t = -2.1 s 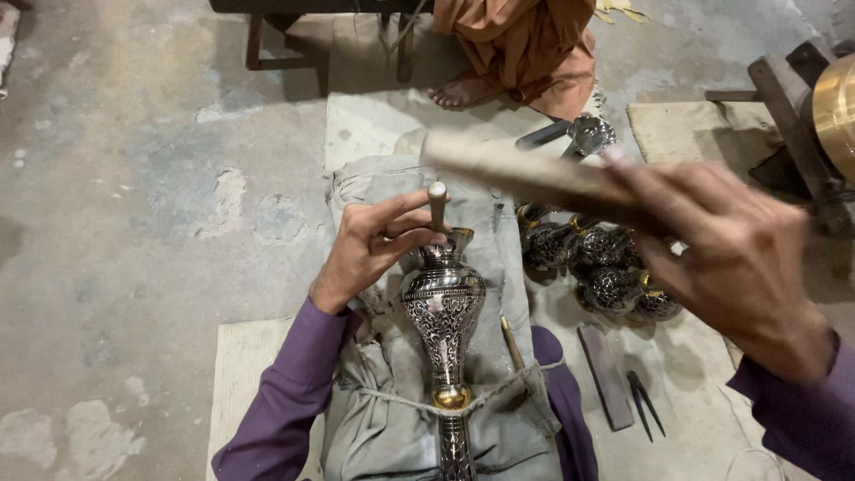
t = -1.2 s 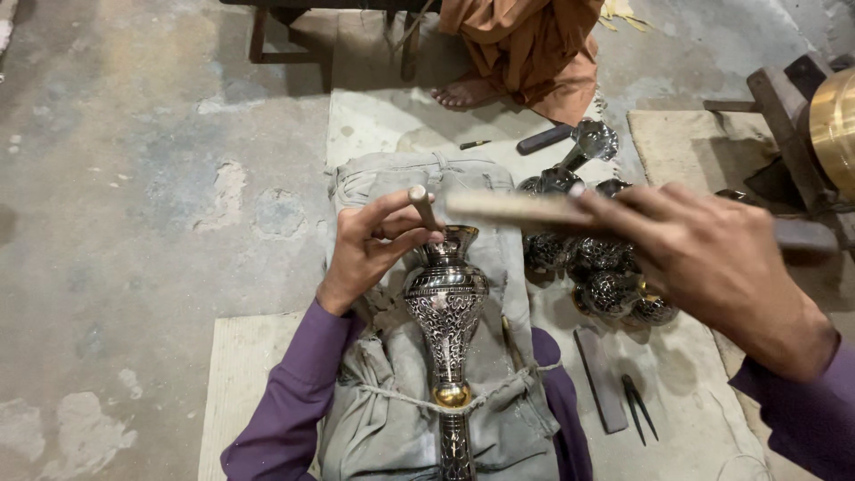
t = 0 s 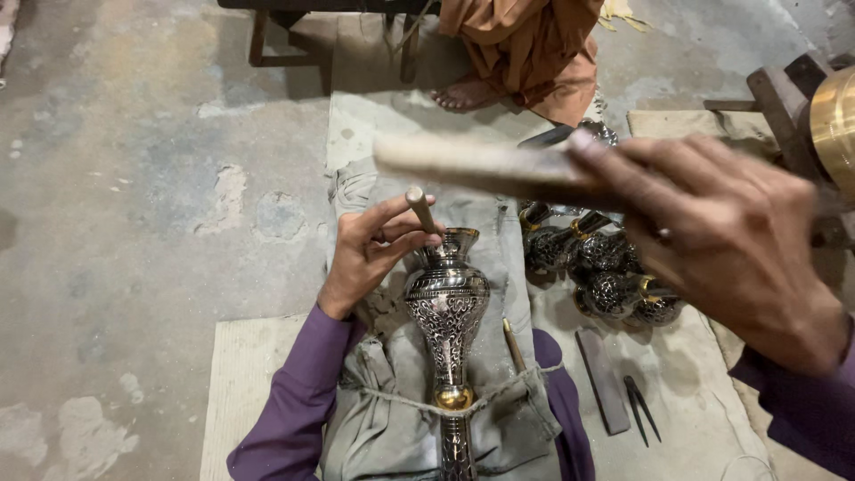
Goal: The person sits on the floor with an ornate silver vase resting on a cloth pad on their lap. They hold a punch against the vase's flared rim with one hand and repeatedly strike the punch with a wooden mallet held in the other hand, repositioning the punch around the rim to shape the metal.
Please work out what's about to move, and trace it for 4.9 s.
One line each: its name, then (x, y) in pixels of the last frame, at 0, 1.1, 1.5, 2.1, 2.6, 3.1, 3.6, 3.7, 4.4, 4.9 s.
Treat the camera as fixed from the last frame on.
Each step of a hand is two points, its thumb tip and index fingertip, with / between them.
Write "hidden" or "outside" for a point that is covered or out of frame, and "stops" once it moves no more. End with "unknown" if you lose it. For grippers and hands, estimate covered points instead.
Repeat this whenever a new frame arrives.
flat wooden mallet stick: (568, 178) (582, 203) (590, 217) (607, 188) (600, 217) (620, 219) (613, 242) (634, 207) (586, 263) (645, 242)
slender metal punch: (425, 214) (425, 216) (426, 219) (441, 224) (455, 217) (458, 221) (473, 212) (475, 212) (492, 213) (493, 214)
left hand: (425, 237)/(427, 193) (424, 236)/(430, 197) (424, 235)/(431, 193) (430, 238)/(445, 198) (443, 238)/(454, 193) (443, 237)/(459, 198) (459, 235)/(478, 189) (459, 235)/(480, 190) (476, 238)/(500, 191) (475, 238)/(499, 193)
right hand: (613, 208)/(594, 152) (639, 221)/(586, 186) (627, 236)/(597, 195) (645, 227)/(641, 171) (622, 249)/(605, 194) (646, 234)/(654, 193) (619, 259)/(593, 219) (640, 246)/(657, 193) (602, 278)/(579, 238) (635, 251)/(642, 224)

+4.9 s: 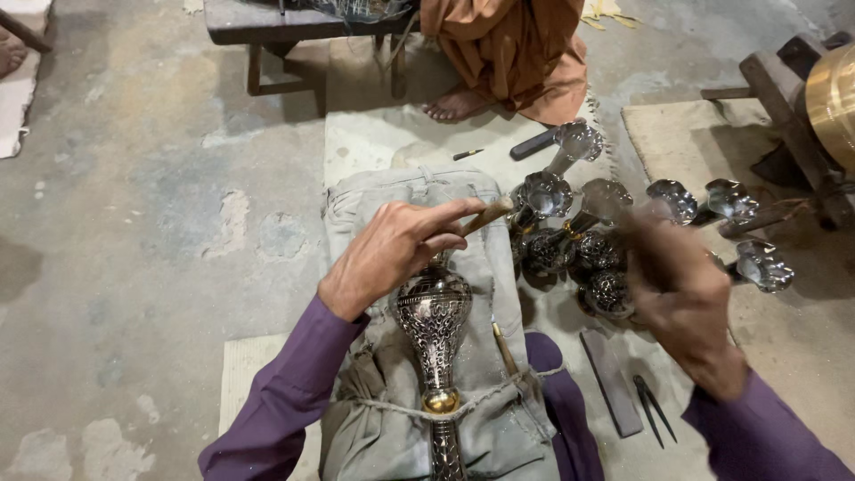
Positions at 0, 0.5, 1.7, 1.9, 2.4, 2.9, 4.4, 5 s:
flat wooden mallet stick: (635, 238) (557, 455) (491, 463) (481, 464) (662, 421) (597, 254) (610, 249) (573, 242)
slender metal punch: (480, 220) (310, 245) (377, 202) (403, 199) (465, 219) stops
left hand: (463, 245)/(484, 200) (328, 264)/(306, 225) (386, 228)/(371, 183) (407, 224)/(396, 174) (457, 240)/(468, 202) stops
right hand: (627, 247)/(629, 220) (561, 461)/(545, 429) (495, 455)/(491, 445) (498, 459)/(493, 456) (557, 433)/(585, 416) (584, 304)/(611, 253) (601, 267)/(616, 213) (588, 268)/(598, 218)

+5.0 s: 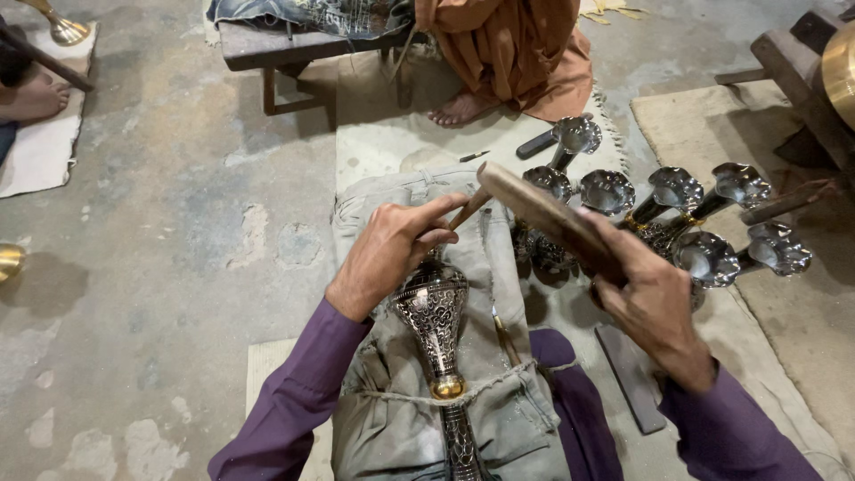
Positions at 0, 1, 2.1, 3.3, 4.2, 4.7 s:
flat wooden mallet stick: (577, 235) (561, 259) (587, 209) (587, 216) (582, 190) (585, 192)
slender metal punch: (462, 215) (449, 212) (451, 214) (454, 215) (437, 214) (437, 212)
left hand: (455, 237)/(466, 197) (443, 234)/(451, 193) (440, 235)/(449, 193) (442, 237)/(453, 196) (431, 237)/(434, 192) (431, 238)/(435, 192)
right hand: (595, 260)/(600, 210) (583, 281)/(562, 229) (613, 230)/(604, 177) (613, 241)/(594, 192) (610, 217)/(597, 160) (605, 215)/(597, 161)

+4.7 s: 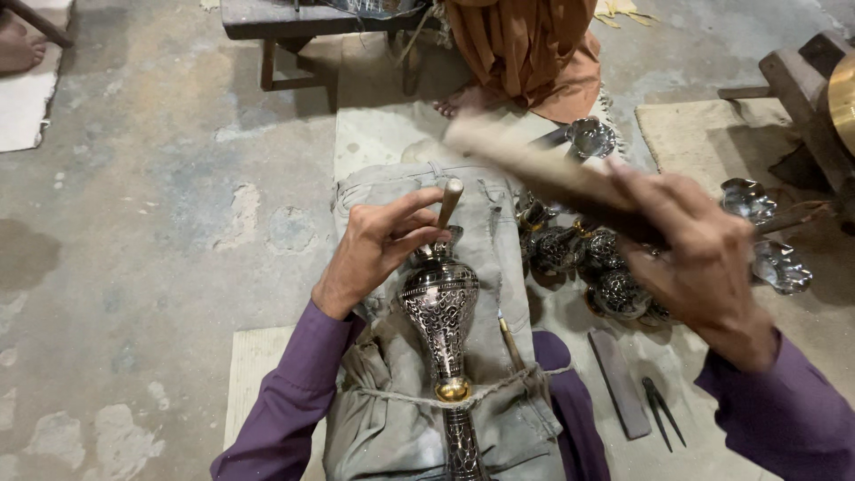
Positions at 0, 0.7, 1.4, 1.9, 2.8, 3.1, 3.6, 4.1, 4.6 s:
flat wooden mallet stick: (601, 198) (602, 198) (596, 212) (604, 174) (588, 187) (599, 172) (603, 189) (591, 204) (604, 216)
slender metal punch: (446, 207) (450, 211) (449, 214) (430, 212) (437, 211) (439, 211) (441, 212) (443, 216) (426, 218)
left hand: (437, 233)/(446, 186) (438, 234)/(448, 189) (438, 236)/(448, 195) (426, 231)/(427, 189) (432, 233)/(435, 190) (431, 235)/(435, 192) (435, 235)/(441, 192) (438, 233)/(444, 192) (427, 235)/(420, 192)
right hand: (618, 222)/(618, 166) (624, 219)/(629, 164) (616, 237)/(605, 185) (616, 221)/(610, 153) (614, 218)/(607, 153) (620, 216)/(603, 163) (616, 225)/(606, 173) (626, 221)/(613, 167) (627, 237)/(587, 189)

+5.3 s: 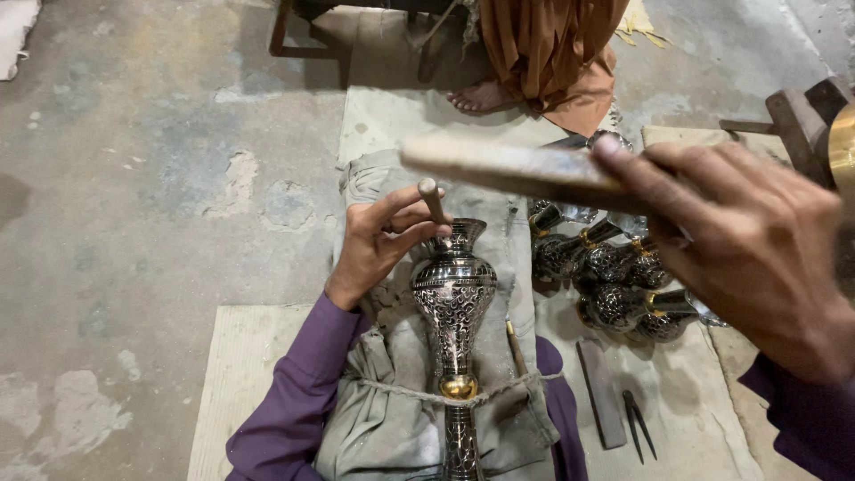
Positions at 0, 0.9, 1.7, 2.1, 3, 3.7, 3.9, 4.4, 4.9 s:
flat wooden mallet stick: (594, 180) (595, 188) (600, 210) (600, 223) (645, 184) (590, 207) (576, 213) (584, 210) (618, 202)
slender metal punch: (436, 207) (437, 207) (440, 217) (439, 219) (442, 212) (458, 214) (467, 205) (476, 208) (497, 207)
left hand: (439, 226)/(438, 183) (436, 228)/(442, 188) (435, 227)/(443, 193) (433, 229)/(443, 203) (436, 226)/(446, 190) (448, 231)/(463, 190) (452, 229)/(465, 188) (462, 227)/(481, 184) (479, 230)/(504, 185)
right hand: (637, 210)/(615, 147) (642, 207)/(612, 167) (638, 225)/(631, 171) (637, 237)/(622, 196) (639, 210)/(647, 149) (636, 233)/(638, 190) (628, 243)/(623, 201) (624, 244)/(625, 198) (624, 247)/(636, 219)

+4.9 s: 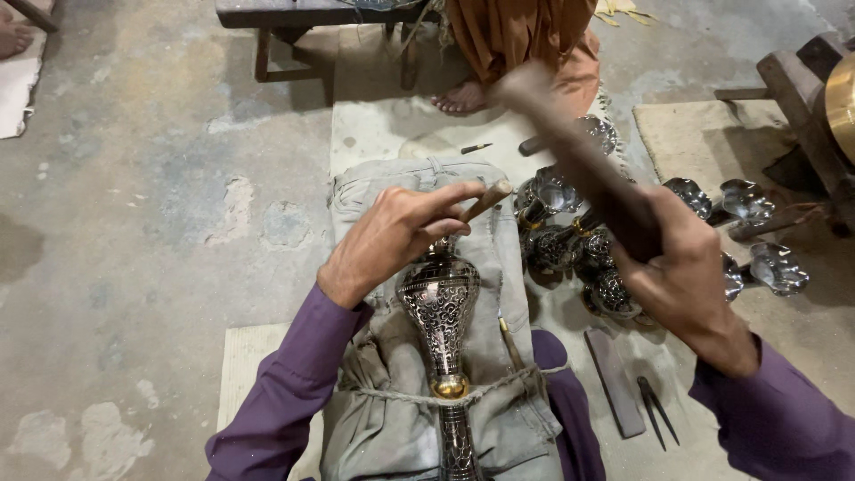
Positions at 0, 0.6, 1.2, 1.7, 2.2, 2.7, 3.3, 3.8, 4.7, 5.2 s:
flat wooden mallet stick: (604, 187) (592, 222) (587, 223) (557, 408) (486, 444) (487, 445) (598, 404) (601, 338) (572, 266) (588, 227)
slender metal punch: (480, 206) (490, 207) (493, 206) (337, 368) hidden hidden (357, 359) (420, 191) (470, 203) (468, 204)
left hand: (464, 231)/(484, 184) (473, 230)/(497, 187) (472, 226)/(497, 187) (354, 388)/(354, 363) (422, 467)/(417, 453) (423, 460)/(419, 454) (351, 373)/(362, 353) (429, 225)/(428, 170) (460, 228)/(473, 185) (457, 224)/(474, 185)
right hand: (615, 232)/(624, 202) (620, 264)/(618, 213) (612, 275)/(610, 240) (547, 441)/(546, 415) (508, 439)/(504, 423) (512, 437)/(496, 425) (562, 418)/(569, 401) (540, 407)/(556, 389) (566, 296)/(581, 240) (613, 253)/(614, 208)

